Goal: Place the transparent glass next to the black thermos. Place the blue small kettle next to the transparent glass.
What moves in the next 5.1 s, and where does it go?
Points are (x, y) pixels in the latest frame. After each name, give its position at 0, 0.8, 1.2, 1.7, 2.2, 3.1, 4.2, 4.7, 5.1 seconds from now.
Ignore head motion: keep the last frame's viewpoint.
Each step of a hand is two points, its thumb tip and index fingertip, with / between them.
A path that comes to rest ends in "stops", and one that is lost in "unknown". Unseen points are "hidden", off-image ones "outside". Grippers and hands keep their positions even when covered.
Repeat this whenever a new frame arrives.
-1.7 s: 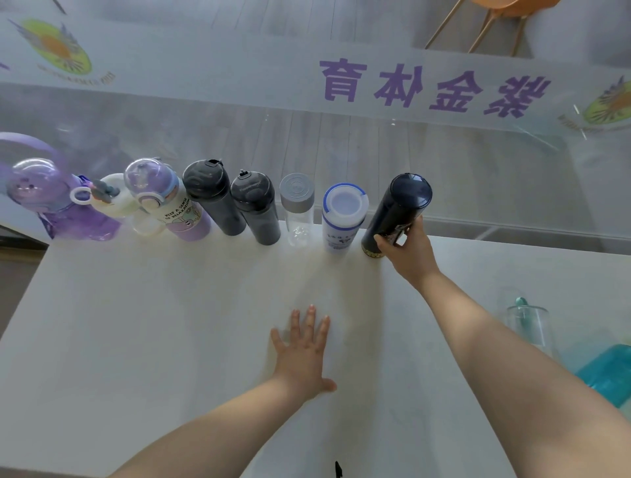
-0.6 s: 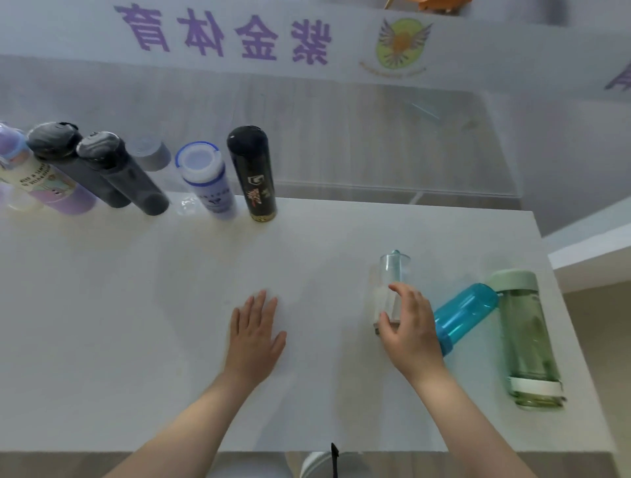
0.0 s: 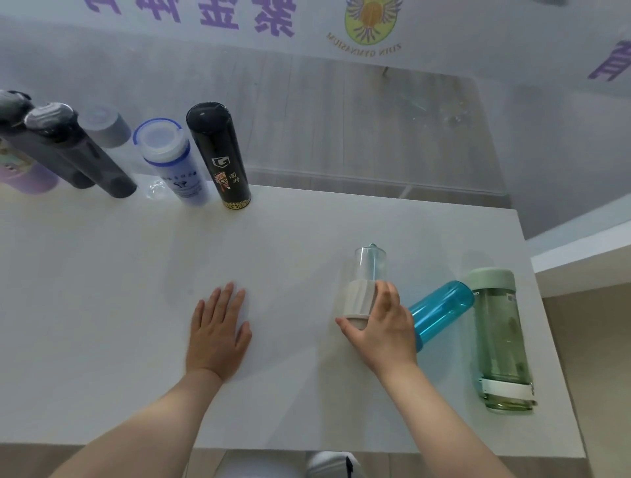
transparent glass with cream lid: (363, 287) (365, 269) (357, 261) (340, 251) (302, 190) (279, 173) stops
left hand: (243, 324)/(239, 296) (243, 325)/(239, 295) (243, 324)/(239, 295) (243, 324)/(240, 295) (244, 325)/(241, 294) (245, 327)/(242, 295) (254, 324)/(239, 297) (333, 344)/(319, 312) (331, 344)/(317, 314)
right hand: (338, 321)/(379, 287) (354, 277)/(380, 250) (334, 276)/(379, 230) (315, 267)/(349, 234) (283, 208)/(309, 184) (265, 194)/(286, 162) (425, 348)/(418, 316) (465, 350)/(441, 309) (452, 340)/(422, 305)

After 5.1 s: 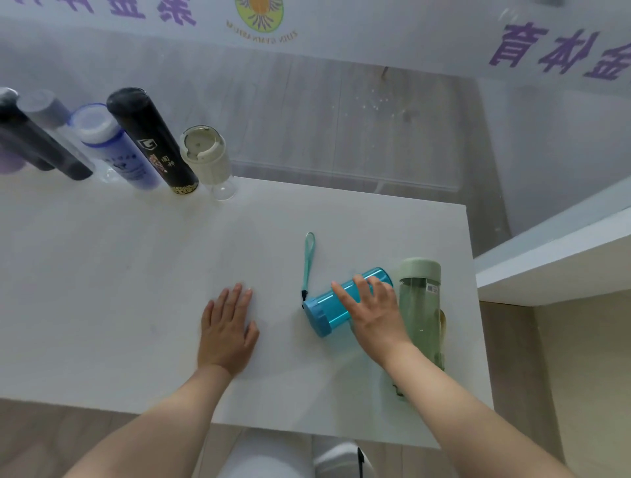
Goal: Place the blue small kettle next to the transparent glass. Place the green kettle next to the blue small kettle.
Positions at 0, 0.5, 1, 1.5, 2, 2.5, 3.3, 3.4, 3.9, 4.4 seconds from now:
small blue bottle with strap: (347, 302) (323, 305) (340, 312) (295, 221) (266, 166) (264, 163) (260, 167) stops
green bottle with white band: (421, 322) (421, 322) (421, 322) (421, 322) (421, 322) (421, 322) (421, 322) (421, 322) (421, 328) (437, 329)
left hand: (250, 323)/(245, 296) (251, 324)/(246, 296) (249, 323)/(246, 296) (250, 326)/(248, 296) (251, 326)/(249, 294) (251, 326)/(249, 296) (254, 324)/(246, 296) (258, 323)/(245, 296) (386, 347)/(424, 316) (422, 345)/(453, 310)
right hand: (370, 327)/(344, 291) (319, 323)/(334, 285) (319, 326)/(336, 289) (277, 242)/(299, 214) (253, 189)/(275, 167) (248, 189)/(275, 166) (377, 331)/(380, 303) (393, 352)/(404, 320) (402, 383)/(445, 361) (444, 384)/(490, 351)

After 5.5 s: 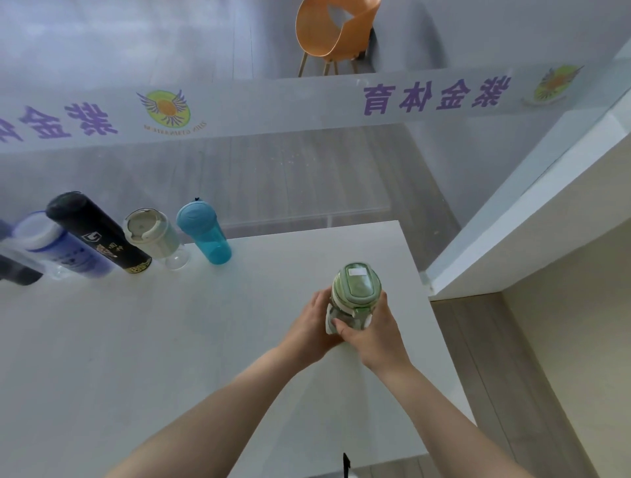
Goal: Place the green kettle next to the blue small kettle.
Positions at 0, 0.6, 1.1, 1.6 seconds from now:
green bottle with white band: (353, 299) (314, 259) (269, 223) (257, 210)
left hand: (349, 333)/(337, 288) (225, 332)/(218, 310) (222, 339)/(218, 317) (221, 338)/(218, 316)
right hand: (331, 320)/(359, 286) (302, 285)/(326, 254) (264, 249)/(286, 222) (248, 234)/(275, 214)

